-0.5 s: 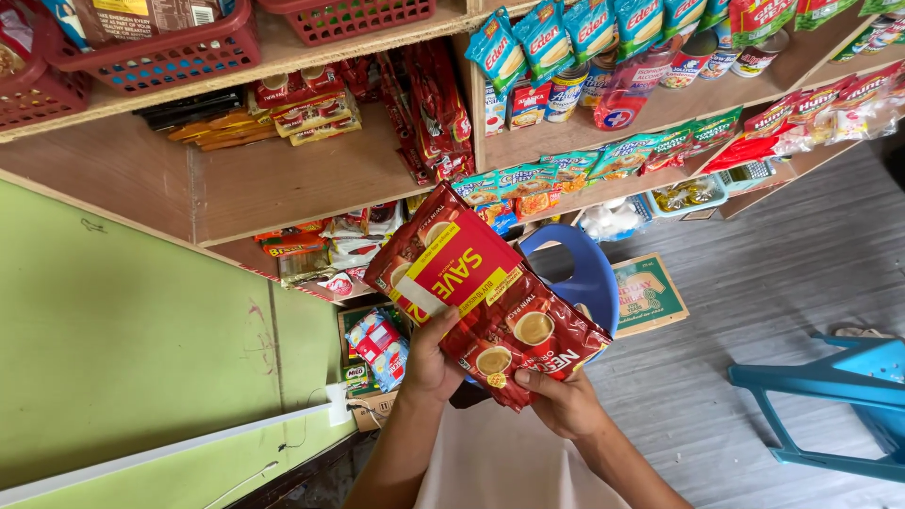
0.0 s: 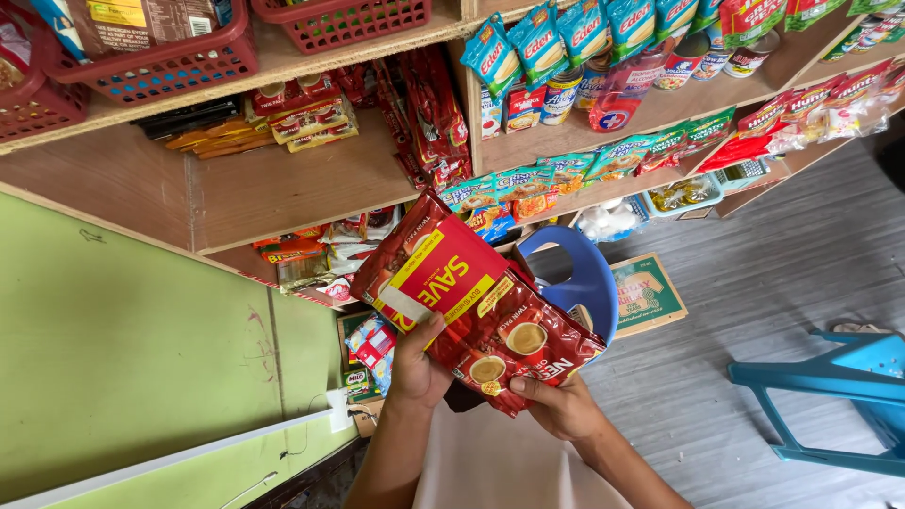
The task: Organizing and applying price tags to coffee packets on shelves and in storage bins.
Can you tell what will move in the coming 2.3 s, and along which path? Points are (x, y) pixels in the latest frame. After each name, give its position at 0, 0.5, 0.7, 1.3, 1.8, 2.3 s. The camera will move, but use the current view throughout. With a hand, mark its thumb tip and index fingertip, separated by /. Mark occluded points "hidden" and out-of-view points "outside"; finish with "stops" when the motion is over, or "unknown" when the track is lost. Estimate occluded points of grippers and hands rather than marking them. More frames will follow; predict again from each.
bundle of red Nescafe coffee packets: (477, 307) (479, 324) (484, 334) (514, 348) (533, 408) (528, 385)
left hand: (436, 315)/(449, 282) (476, 356)/(459, 298) (487, 364)/(469, 307) (516, 377)/(503, 316) (528, 422)/(502, 397) (499, 410)/(487, 350)
right hand: (517, 382)/(516, 334) (528, 379)/(521, 322) (527, 370)/(519, 335) (531, 372)/(534, 354) (543, 416)/(552, 400) (547, 399)/(551, 382)

